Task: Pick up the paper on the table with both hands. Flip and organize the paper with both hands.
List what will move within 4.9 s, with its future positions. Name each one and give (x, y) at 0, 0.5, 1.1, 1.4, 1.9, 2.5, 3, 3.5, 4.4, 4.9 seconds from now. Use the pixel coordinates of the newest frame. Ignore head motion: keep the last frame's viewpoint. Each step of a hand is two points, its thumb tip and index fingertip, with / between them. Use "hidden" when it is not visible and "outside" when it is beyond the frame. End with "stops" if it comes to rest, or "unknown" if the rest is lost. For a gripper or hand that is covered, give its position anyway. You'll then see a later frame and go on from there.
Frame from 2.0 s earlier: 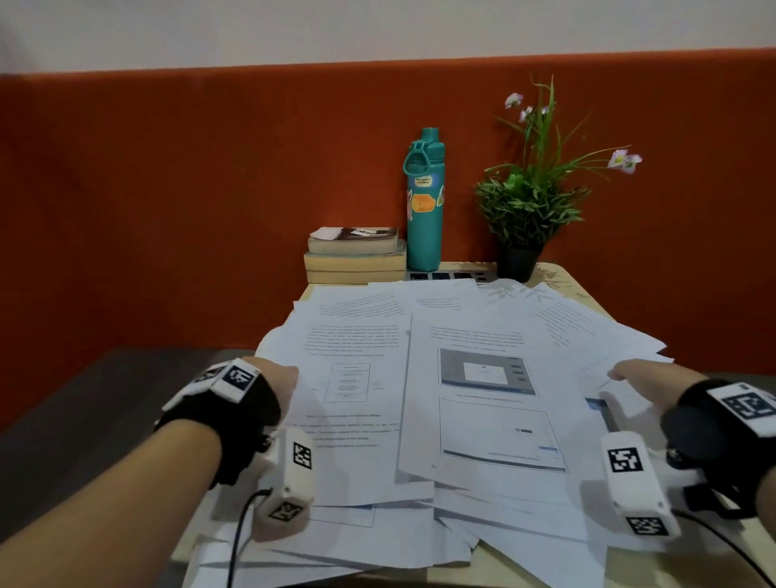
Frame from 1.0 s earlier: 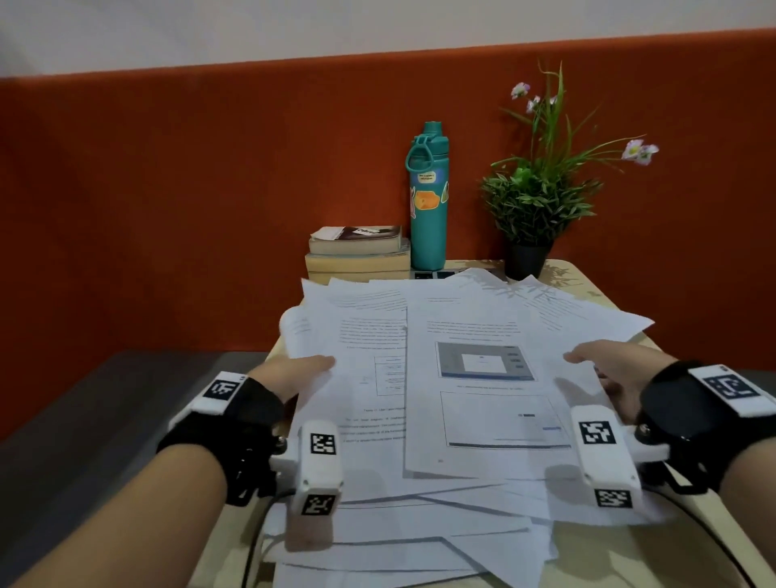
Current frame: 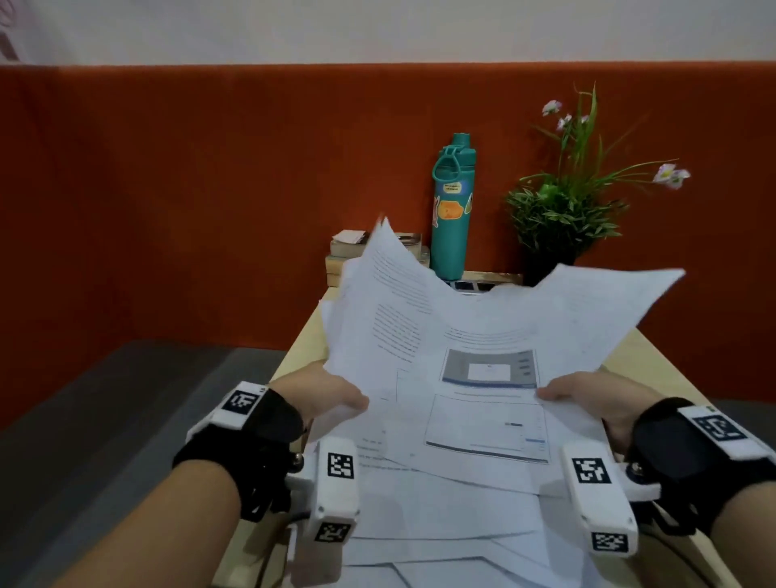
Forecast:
stack of printed white papers: (463, 406) (466, 402) (464, 388) (460, 384) (468, 283) (474, 185) (484, 228) (487, 226) (454, 174) (456, 234)
left hand: (367, 400)/(367, 384) (355, 371)/(356, 359) (385, 384)/(379, 368) (376, 377)/(372, 364) (358, 319)/(342, 304) (370, 249)/(326, 248) (415, 291)/(409, 255) (397, 283)/(385, 272) (373, 248)/(380, 241) (377, 244)/(381, 211)
right hand: (534, 401)/(536, 407) (553, 393)/(561, 399) (530, 399)/(523, 402) (531, 395)/(520, 399) (536, 328)/(521, 334) (577, 244)/(560, 249) (567, 232)/(580, 259) (707, 138)/(621, 215) (552, 210)/(579, 204) (543, 245)/(547, 253)

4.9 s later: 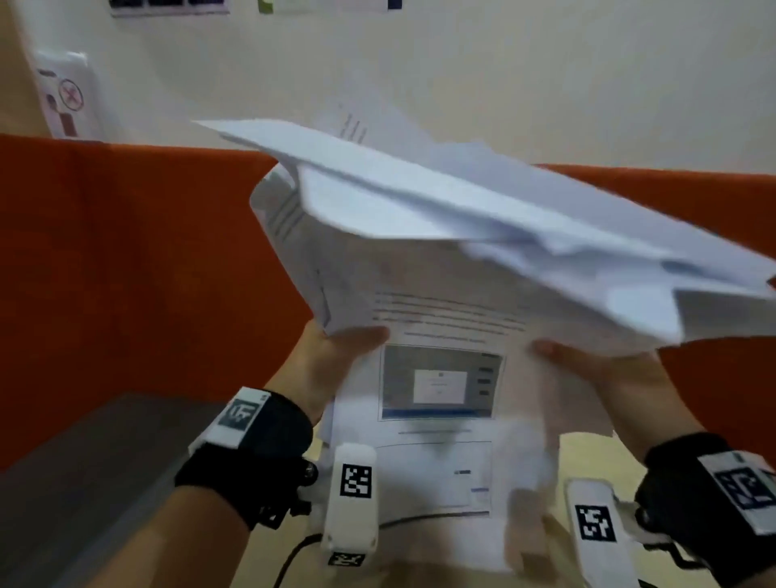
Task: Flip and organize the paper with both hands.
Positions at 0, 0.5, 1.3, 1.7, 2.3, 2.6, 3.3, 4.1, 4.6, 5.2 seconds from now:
stack of printed white papers: (461, 327) (474, 331) (480, 294) (491, 292) (487, 321) (455, 428) (456, 437) (475, 387) (491, 307) (508, 245)
left hand: (388, 332)/(394, 304) (395, 335)/(380, 320) (379, 300)/(384, 306) (324, 258)/(347, 259) (347, 279)/(344, 281) (369, 387)/(361, 377) (347, 375)/(345, 375) (396, 383)/(342, 380) (437, 331)/(359, 253) (415, 275)/(378, 253)
right hand: (540, 343)/(544, 348) (548, 314)/(574, 336) (557, 353)/(542, 331) (570, 344)/(555, 334) (553, 356)/(549, 356) (519, 418)/(518, 415) (523, 428)/(516, 420) (551, 371)/(533, 355) (561, 283)/(582, 289) (623, 256)/(631, 232)

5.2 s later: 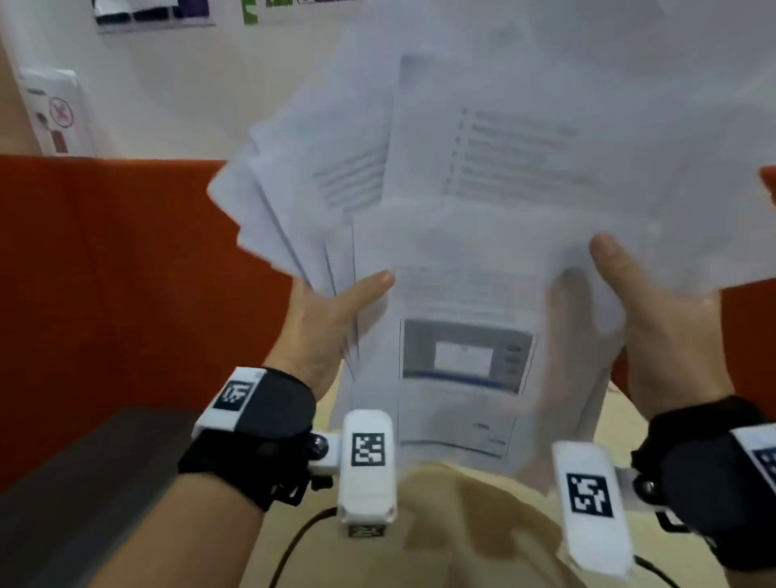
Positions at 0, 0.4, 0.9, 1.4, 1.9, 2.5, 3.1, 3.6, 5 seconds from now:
stack of printed white papers: (491, 242) (492, 273) (496, 269) (488, 280) (470, 256) (456, 266) (495, 274) (508, 274) (480, 301)
paper sheet with block diagram: hidden hidden (390, 203) (388, 221) (377, 196) (373, 194) (421, 203) (420, 201) (382, 208)
left hand: (400, 277)/(366, 256) (409, 304)/(377, 291) (416, 327)/(399, 310) (418, 352)/(398, 315) (391, 325)/(382, 299) (376, 304)/(368, 290) (402, 284)/(376, 257) (330, 235)/(327, 227) (302, 214)/(303, 218)
right hand: (602, 249)/(612, 225) (589, 268)/(588, 258) (695, 247)/(615, 248) (686, 207)/(594, 225) (703, 186)/(649, 193) (518, 356)/(536, 314) (558, 327)/(548, 312) (559, 348)/(550, 324) (596, 321)/(566, 315)

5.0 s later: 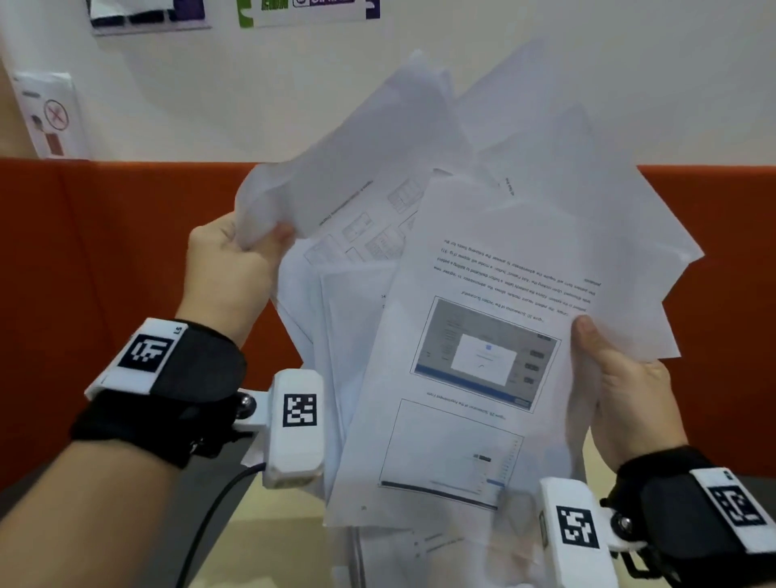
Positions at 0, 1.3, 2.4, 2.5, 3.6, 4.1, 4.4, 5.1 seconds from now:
stack of printed white papers: (473, 303) (489, 330) (489, 311) (488, 310) (516, 326) (506, 315) (503, 310) (491, 298)
paper sheet with block diagram: (376, 212) (397, 274) (391, 257) (385, 257) (351, 209) (384, 242) (403, 261) (445, 302)
left hand: (298, 218)/(298, 222) (370, 313)/(350, 301) (381, 306)/(330, 294) (367, 299)/(315, 284) (277, 206)/(282, 205) unknown
right hand: (587, 323)/(558, 316) (548, 316)/(562, 329) (569, 310)/(562, 309) (567, 307)/(571, 303) (583, 308)/(587, 293) (567, 289)/(566, 281) (562, 290)/(559, 283) (547, 279)/(542, 266)

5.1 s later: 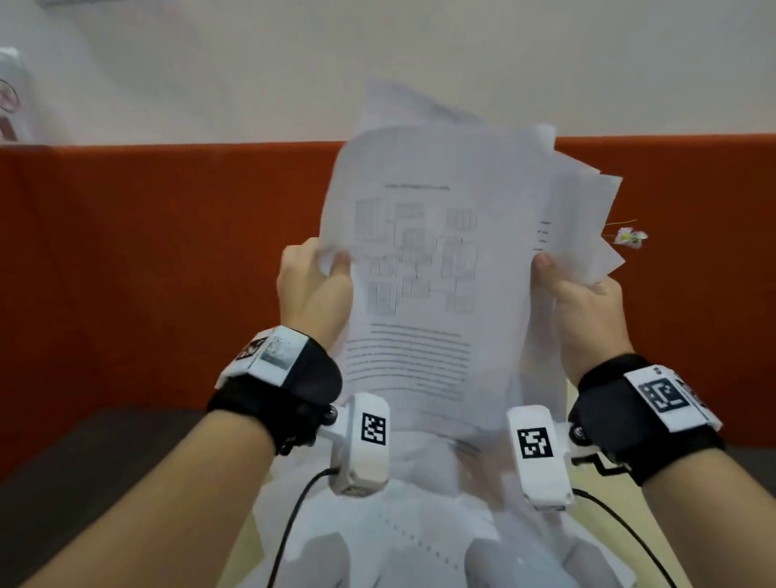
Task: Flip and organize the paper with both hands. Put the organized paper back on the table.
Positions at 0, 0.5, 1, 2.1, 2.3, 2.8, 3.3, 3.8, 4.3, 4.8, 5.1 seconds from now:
stack of printed white papers: (479, 279) (472, 307) (462, 293) (465, 305) (471, 317) (478, 322) (510, 290) (503, 327) (502, 332) (510, 338) (515, 335)
paper sheet with block diagram: (430, 285) (449, 325) (445, 328) (460, 323) (466, 329) (473, 328) (499, 296) (498, 327) (497, 332) (505, 338) (509, 335)
paper sheets with contents list: (406, 539) (406, 539) (406, 539) (406, 539) (406, 539) (406, 539) (406, 539) (406, 539) outside outside outside
left hand: (348, 245)/(348, 251) (391, 292)/(365, 272) (411, 310)/(373, 275) (408, 305)/(372, 280) (417, 325)/(398, 306) (406, 322)/(403, 300) (344, 381)/(316, 352) outside/(208, 582) outside (370, 550)/(354, 537) (348, 545)/(325, 514)
right hand: (538, 255)/(532, 242) (538, 274)/(527, 275) (549, 241)/(534, 245) (519, 311)/(525, 295) (514, 318)/(518, 297) (522, 313)/(549, 279) (551, 307)/(550, 289) (550, 342)/(553, 319) (550, 348)/(550, 326) (551, 354)/(552, 333) (553, 351)/(554, 331)

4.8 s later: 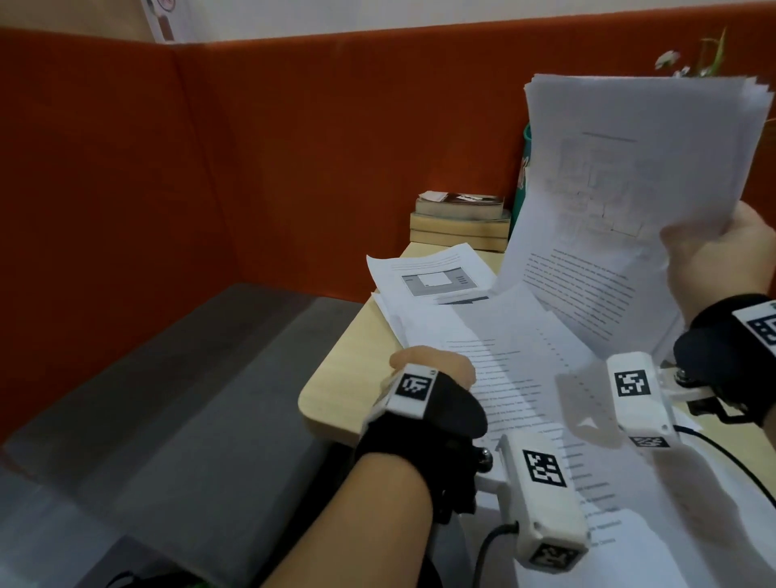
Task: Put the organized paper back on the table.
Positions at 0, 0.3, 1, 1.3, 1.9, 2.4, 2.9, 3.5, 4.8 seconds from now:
stack of printed white papers: (624, 216) (630, 214) (665, 166) (654, 180) (619, 167) (660, 118) (661, 136) (687, 109) (624, 196)
paper sheets with contents list: (533, 430) (530, 419) (573, 198) (578, 195) (594, 176) (626, 130) (642, 148) (658, 121) (615, 199)
left hand: (465, 367)/(449, 362) (450, 355)/(433, 335) (506, 165)/(497, 158) (533, 147)/(509, 155) (533, 142)/(528, 134) (572, 116)/(570, 88) (574, 163)/(566, 151) (580, 136)/(565, 140) (544, 190)/(548, 170)
right hand: (668, 229)/(673, 214) (671, 227)/(675, 213) (717, 166)/(722, 140) (706, 185)/(704, 152) (659, 195)/(695, 141) (689, 155)/(700, 144) (706, 172)/(732, 131) (730, 121)/(762, 87) (692, 201)/(698, 182)

